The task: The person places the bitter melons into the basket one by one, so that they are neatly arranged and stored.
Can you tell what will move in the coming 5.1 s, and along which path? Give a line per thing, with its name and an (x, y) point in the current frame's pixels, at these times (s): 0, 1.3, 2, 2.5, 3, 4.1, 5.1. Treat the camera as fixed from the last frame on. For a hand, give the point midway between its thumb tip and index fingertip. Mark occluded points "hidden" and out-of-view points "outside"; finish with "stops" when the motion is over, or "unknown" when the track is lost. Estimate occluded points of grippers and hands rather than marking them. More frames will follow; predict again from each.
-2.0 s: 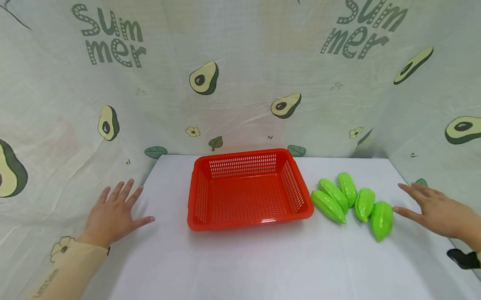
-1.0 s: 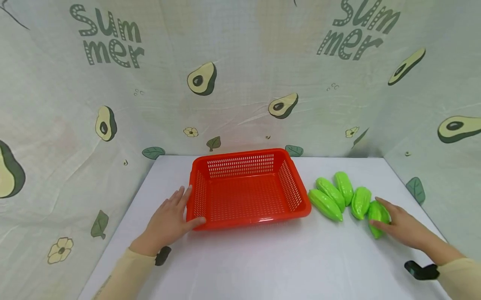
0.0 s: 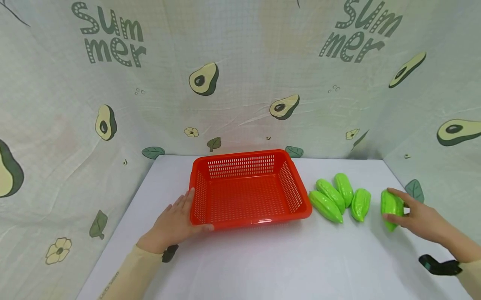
green bitter melon: (392, 208) (234, 181) (211, 192) (211, 196) stops
green bitter melon: (361, 204) (361, 204) (361, 204) (361, 204) (361, 204) (361, 204) (367, 211)
right hand: (393, 204) (230, 179) (209, 190) (208, 194) (207, 194) (341, 173) (367, 205)

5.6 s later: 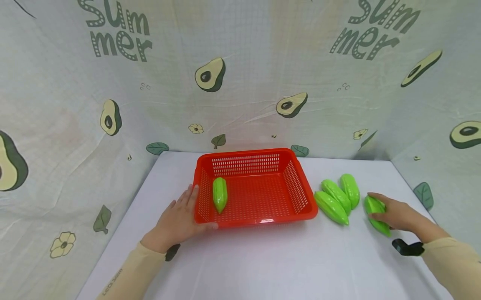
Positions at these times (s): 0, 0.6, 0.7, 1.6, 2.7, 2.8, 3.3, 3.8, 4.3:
green bitter melon: (377, 215) (367, 185) (351, 177) (251, 184) (232, 193) stops
right hand: (376, 208) (365, 179) (349, 171) (243, 182) (227, 190) (226, 190) (225, 191) (226, 191) (254, 165)

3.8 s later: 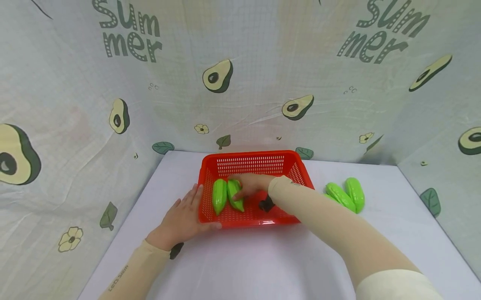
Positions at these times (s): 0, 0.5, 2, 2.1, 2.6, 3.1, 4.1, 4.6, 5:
green bitter melon: (355, 193) (355, 193) (355, 193) (355, 193) (359, 193) (359, 194) (379, 187) (383, 189) (385, 190)
right hand: (230, 191) (259, 166) (363, 190) (362, 191) (359, 191) (357, 194) (375, 187) (380, 189) (382, 190)

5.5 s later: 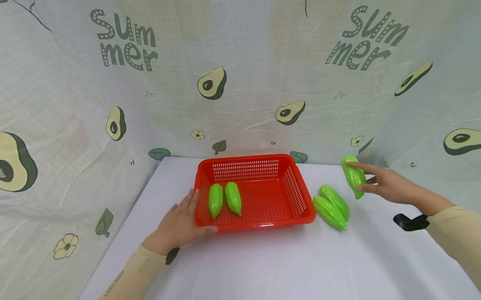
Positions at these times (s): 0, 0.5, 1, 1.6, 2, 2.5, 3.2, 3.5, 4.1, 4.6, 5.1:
green bitter melon: (354, 177) (305, 168) (269, 175) (256, 185) (252, 190) (247, 197) stops
right hand: (357, 178) (306, 172) (268, 177) (253, 186) (249, 191) (244, 196) (241, 197) (242, 197) (280, 164) (336, 179) (340, 193)

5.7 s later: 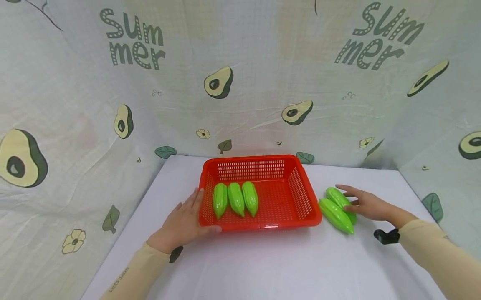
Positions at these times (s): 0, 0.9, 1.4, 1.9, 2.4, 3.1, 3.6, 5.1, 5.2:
green bitter melon: (342, 203) (342, 204) (350, 202) (359, 188) (325, 165) (274, 177) (266, 190) (262, 198) (262, 198)
right hand: (343, 201) (342, 203) (351, 198) (360, 182) (325, 158) (272, 172) (263, 186) (260, 196) (260, 196)

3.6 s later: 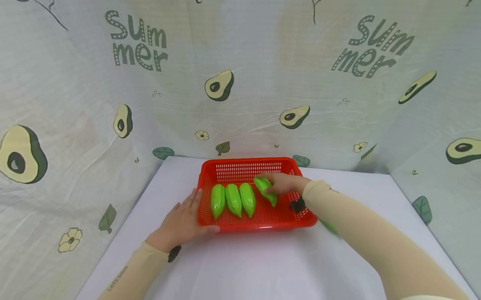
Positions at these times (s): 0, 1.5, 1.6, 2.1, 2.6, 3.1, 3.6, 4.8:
green bitter melon: (265, 190) (260, 199) stops
right hand: (261, 187) (257, 197) (258, 197) (258, 197) (257, 196) (269, 179) (326, 174) (335, 215)

